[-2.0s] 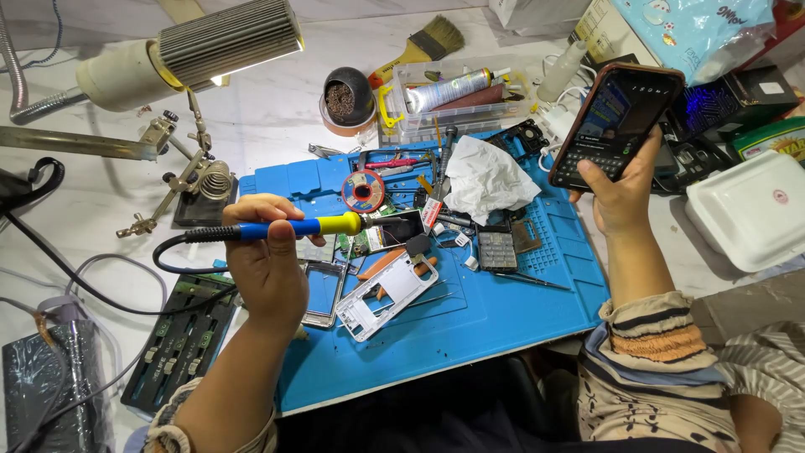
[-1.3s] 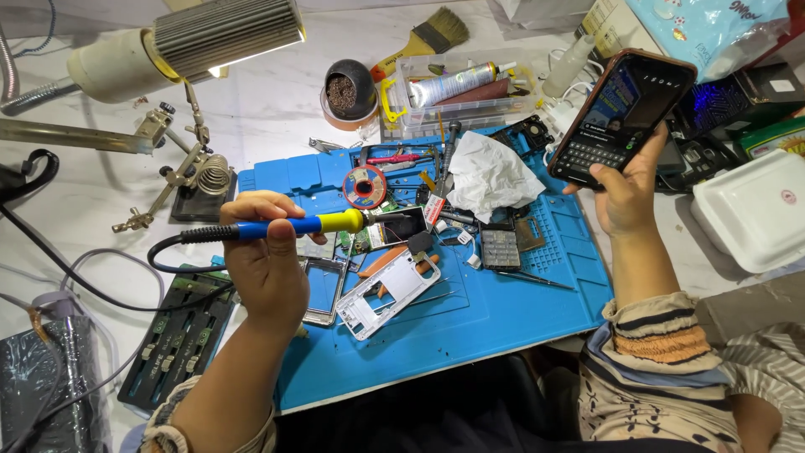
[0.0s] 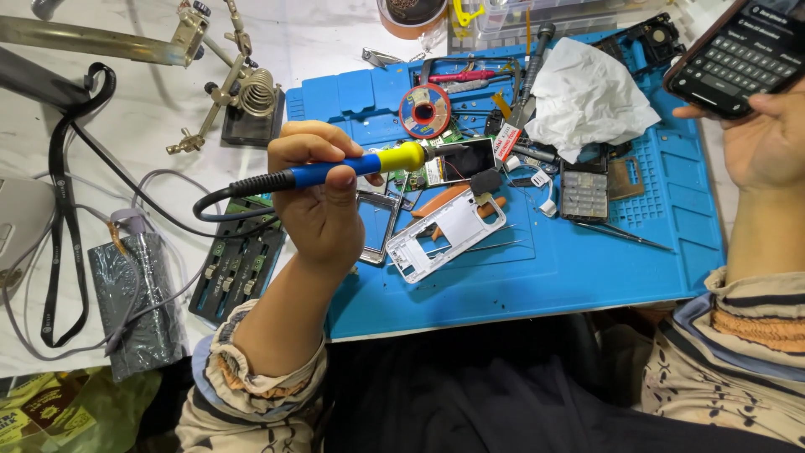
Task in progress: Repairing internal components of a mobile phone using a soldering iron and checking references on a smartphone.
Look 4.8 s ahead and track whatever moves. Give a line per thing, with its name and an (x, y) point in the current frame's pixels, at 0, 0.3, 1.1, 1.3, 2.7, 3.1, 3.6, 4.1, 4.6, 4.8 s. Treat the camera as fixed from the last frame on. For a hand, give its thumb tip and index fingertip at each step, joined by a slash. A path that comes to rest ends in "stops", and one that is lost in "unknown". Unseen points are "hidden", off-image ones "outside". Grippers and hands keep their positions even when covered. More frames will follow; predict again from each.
smartphone in red case: (745, 53) (754, 55) (755, 50) (754, 50) (767, 49) (766, 48) (781, 43) stops
right hand: (755, 91)/(755, 36) (734, 85)/(751, 36) (769, 88)/(764, 20) (741, 92)/(803, 6) (770, 82)/outside (755, 90)/outside (721, 86)/outside (769, 86)/outside (770, 89)/outside (766, 94)/outside

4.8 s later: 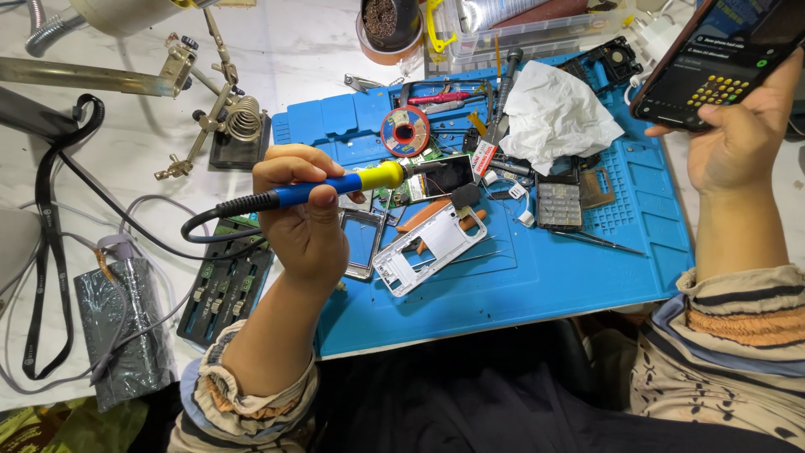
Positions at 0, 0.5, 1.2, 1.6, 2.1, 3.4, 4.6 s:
smartphone in red case: (716, 63) (717, 63) (719, 63) (720, 62) (722, 61) (733, 60) (732, 57)
right hand: (709, 109)/(758, 16) (713, 112)/(758, 16) (730, 106)/(754, 12) (720, 114)/(756, 16) (716, 112)/(759, 15) (770, 75)/(782, 10) (758, 78)/(784, 7)

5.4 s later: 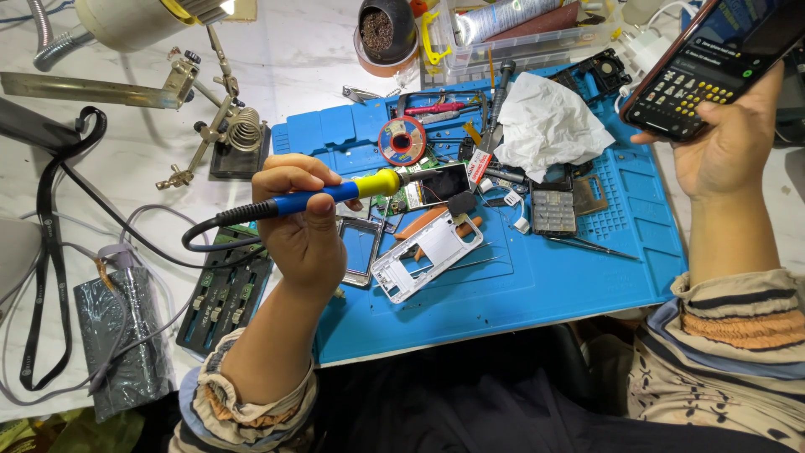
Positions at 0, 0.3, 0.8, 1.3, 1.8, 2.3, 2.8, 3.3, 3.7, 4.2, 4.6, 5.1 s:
blue and yellow soldering iron: (337, 193) (337, 192) (337, 192) (332, 189) (319, 195) stops
smartphone in red case: (709, 69) (710, 65) (719, 84) (721, 85) (722, 85) (722, 84) (723, 84) (721, 84) (721, 83) (723, 83) (722, 83) (718, 76)
left hand: (318, 198)/(313, 184) (317, 197)/(312, 183) (319, 196)/(314, 183) (300, 196)/(309, 180) (280, 183)/(290, 174) (286, 191)/(295, 181) (277, 185)/(292, 177) (283, 184)/(295, 176) (284, 184)/(296, 175) (286, 184)/(298, 175) (286, 184)/(298, 175) (282, 186)/(292, 179)
right hand: (703, 108)/(741, 30) (722, 107)/(748, 22) (802, 68)/(729, 36) outside/(768, 10) outside/(781, 10) outside/(778, 25) outside/(777, 28) (781, 74)/(764, 54) (790, 72)/(765, 45) (799, 71)/(773, 39) (781, 77)/(767, 46) (753, 77)/(735, 45)

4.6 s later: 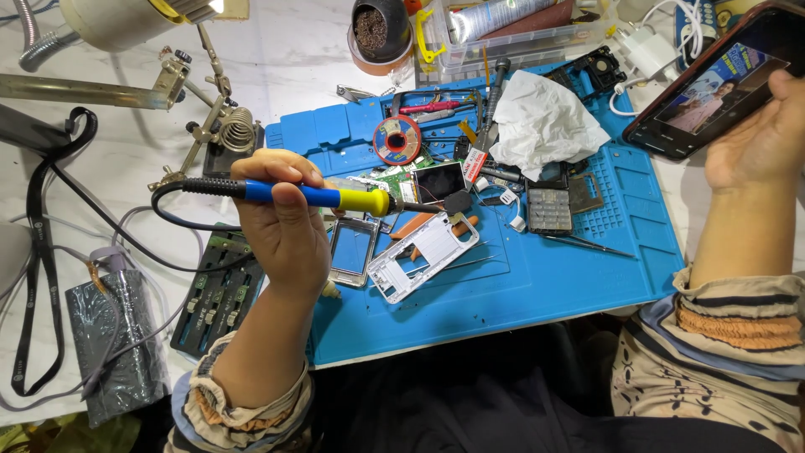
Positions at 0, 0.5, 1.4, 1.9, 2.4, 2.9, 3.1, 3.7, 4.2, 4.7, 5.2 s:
blue and yellow soldering iron: (320, 198) (317, 199) (317, 200) (316, 200) (314, 200) (313, 202) (314, 202) (315, 200) (313, 201) (313, 201) (304, 206)
smartphone in red case: (717, 82) (713, 75) (743, 49) (727, 51) (725, 50) (727, 50) (728, 51) (726, 50) (725, 49) (735, 49) (752, 55)
right hand: (775, 75)/(761, 44) (747, 76)/(730, 43) (718, 118)/(803, 16) (695, 122)/(771, 18) (696, 124)/(774, 20) (680, 119)/(777, 26) (686, 118)/(775, 20) (687, 123)/(774, 23) (684, 120)/(781, 31) (774, 63)/(771, 21) (793, 72)/outside

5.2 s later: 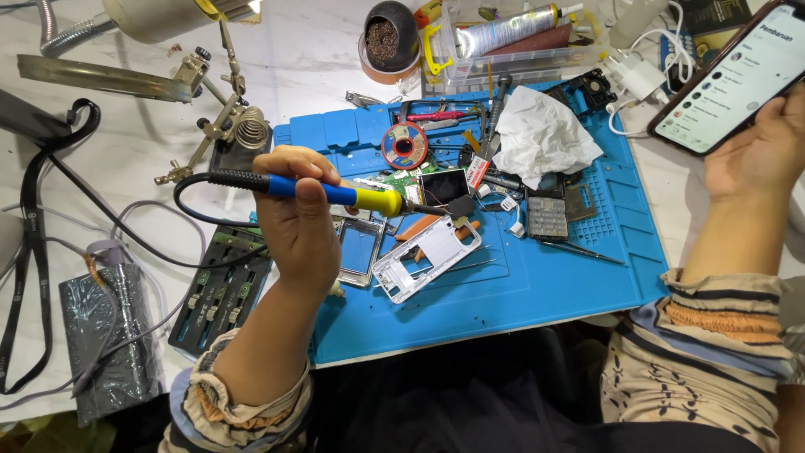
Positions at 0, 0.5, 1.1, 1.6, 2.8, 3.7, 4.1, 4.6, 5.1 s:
blue and yellow soldering iron: (335, 194) (350, 201) (377, 227) (490, 235) (555, 155) (519, 182) (509, 187) stops
smartphone in red case: (732, 79) (653, 178) (663, 187) stops
white plastic phone frame: (428, 258) (428, 258) (428, 258) hidden (461, 254) (432, 264) (431, 263) (426, 269) (361, 243)
left hand: (304, 181)/(313, 175) (324, 192)/(330, 183) (387, 229)/(378, 205) (515, 266)/(538, 151) (499, 234)/(459, 227) (427, 313)/(400, 279) (420, 314)/(401, 275) (413, 307)/(398, 279) (376, 279)/(360, 268)
right hand: (767, 96)/(783, 56) (700, 155)/(683, 156) (543, 257)/(556, 193) (492, 226)/(470, 203) (569, 133)/(564, 136) (501, 163)/(518, 162) (495, 165)/(505, 167) (507, 191)/(509, 172) (514, 178)/(514, 173)

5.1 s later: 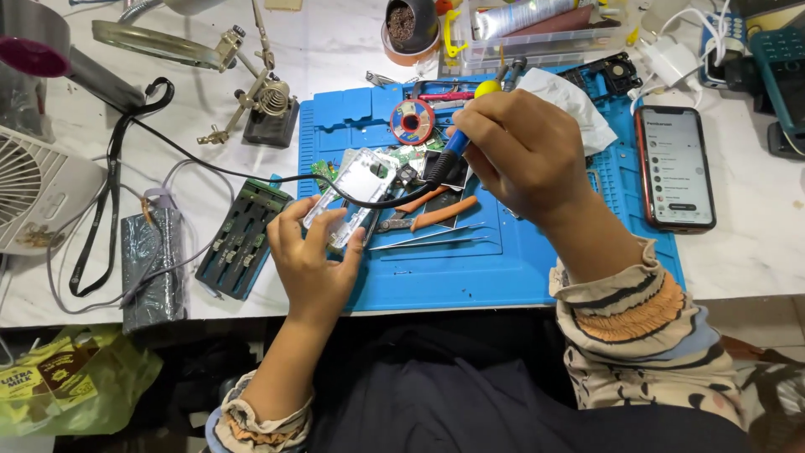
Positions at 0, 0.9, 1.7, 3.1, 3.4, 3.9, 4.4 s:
blue and yellow soldering iron: (463, 133) (471, 131) (490, 117) (485, 118) (490, 120) (467, 152) (480, 155)
white plastic phone frame: (352, 199) (347, 192) (364, 193) (452, 237) (432, 218) (447, 252) (481, 223)
left hand: (356, 228)/(342, 215) (353, 224)/(327, 193) (386, 236)/(357, 177) (424, 270)/(451, 235) (407, 261)/(426, 216) (436, 273)/(449, 254) (476, 246)/(480, 220)
right hand: (463, 125)/(463, 118) (450, 132)/(467, 120) (466, 117)/(498, 109) (465, 118)/(494, 114) (465, 118)/(493, 112) (460, 143)/(460, 133) (452, 146)/(464, 133)

